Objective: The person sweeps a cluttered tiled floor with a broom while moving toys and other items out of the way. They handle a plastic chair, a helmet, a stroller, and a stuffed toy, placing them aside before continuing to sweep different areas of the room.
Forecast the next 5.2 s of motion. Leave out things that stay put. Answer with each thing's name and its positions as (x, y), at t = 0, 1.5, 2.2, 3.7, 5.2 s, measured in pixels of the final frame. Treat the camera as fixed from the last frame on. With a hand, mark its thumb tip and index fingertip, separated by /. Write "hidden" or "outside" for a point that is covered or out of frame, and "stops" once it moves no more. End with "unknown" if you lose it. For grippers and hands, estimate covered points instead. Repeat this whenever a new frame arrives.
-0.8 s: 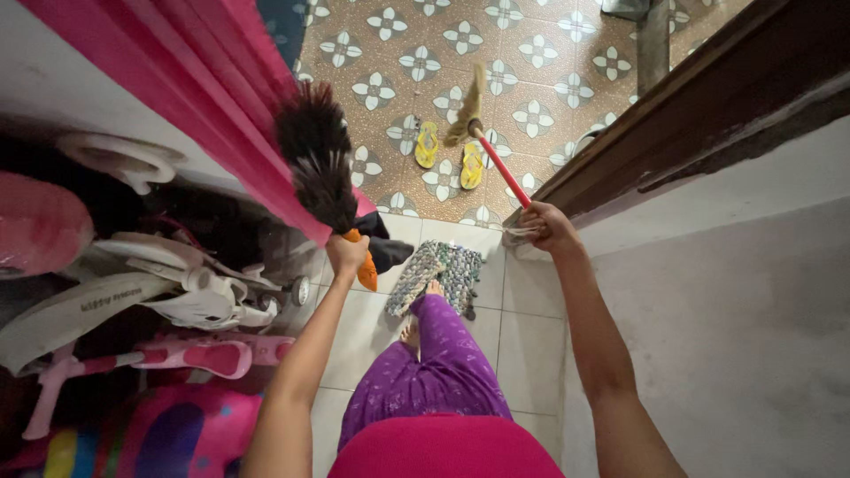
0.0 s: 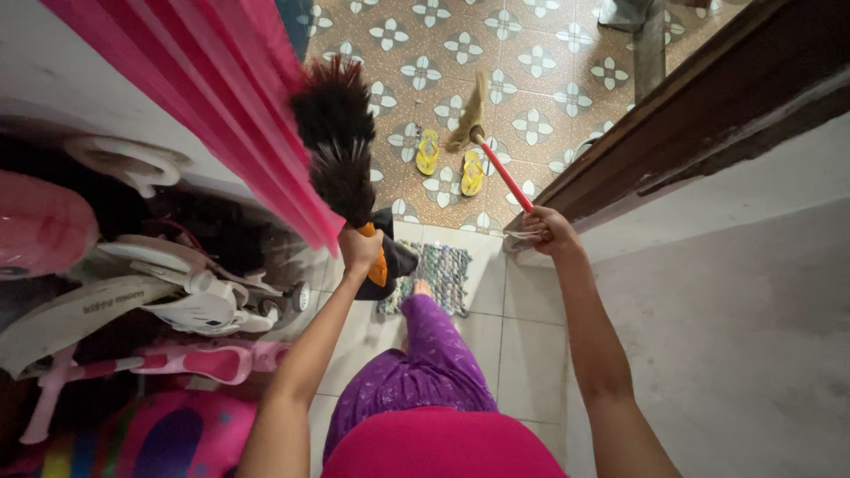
red-handled straw broom: (489, 151) (523, 157) (539, 162) (509, 154) (726, 456)
feather duster with orange cloth: (343, 162) (381, 138) (382, 187) (428, 175) outside
black cloth: (390, 258) (429, 219) (431, 255) stops
left hand: (378, 228)/(369, 221) (419, 200)/(409, 196) (405, 223)/(389, 219) (410, 206)/(404, 164) outside
right hand: (528, 210)/(536, 217) (559, 206)/(572, 211) (566, 222)/(577, 231) (553, 212)/(544, 202) (828, 464)/(781, 440)

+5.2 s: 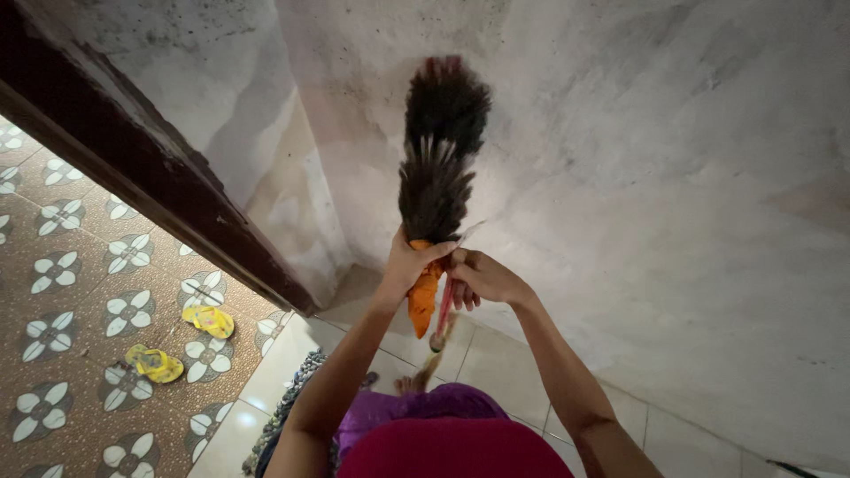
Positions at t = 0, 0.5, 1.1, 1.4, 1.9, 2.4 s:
red-handled straw broom: (442, 323) (378, 306) (337, 262) (334, 248) (371, 201) (376, 187)
feather duster with orange cloth: (436, 183) (364, 146) (322, 114) (321, 93) (320, 57) (340, 57)
left hand: (451, 243)/(436, 222) (396, 210)/(382, 191) (363, 176)/(346, 160) (362, 155)/(346, 141) (371, 120)/(342, 105) (396, 116)/(373, 103)
right hand: (455, 264)/(445, 278) (403, 234)/(405, 249) (376, 176)/(382, 159) (386, 149)/(397, 135) (403, 118)/(410, 114) (410, 102)/(421, 109)

